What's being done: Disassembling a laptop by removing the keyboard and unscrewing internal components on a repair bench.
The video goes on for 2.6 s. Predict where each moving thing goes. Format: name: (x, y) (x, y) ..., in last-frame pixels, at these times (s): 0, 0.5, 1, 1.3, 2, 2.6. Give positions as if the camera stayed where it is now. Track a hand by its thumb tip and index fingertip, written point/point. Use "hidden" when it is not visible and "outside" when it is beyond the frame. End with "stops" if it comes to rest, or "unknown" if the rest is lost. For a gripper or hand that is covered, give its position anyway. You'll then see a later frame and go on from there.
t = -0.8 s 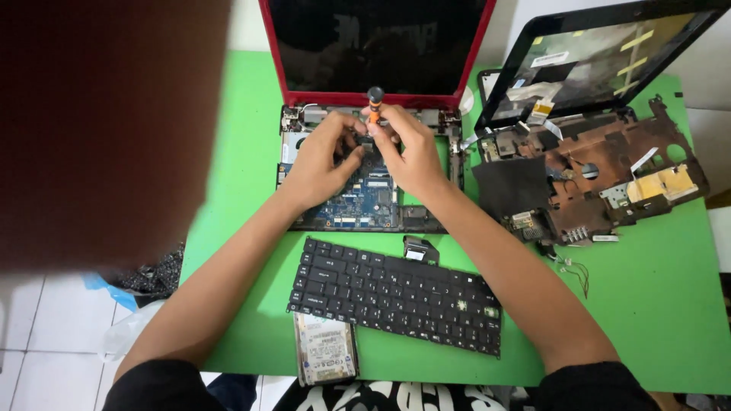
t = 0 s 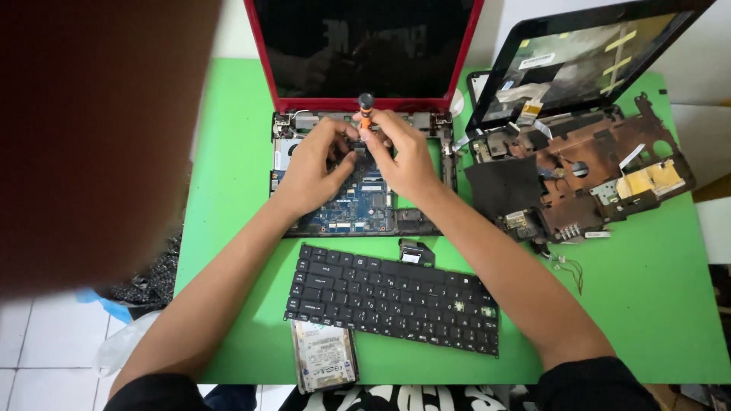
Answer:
left hand: (353, 155)/(354, 136) (357, 152)/(357, 130) (359, 149)/(357, 123) (362, 145)/(356, 122) (358, 138)/(354, 117) (362, 145)/(349, 115)

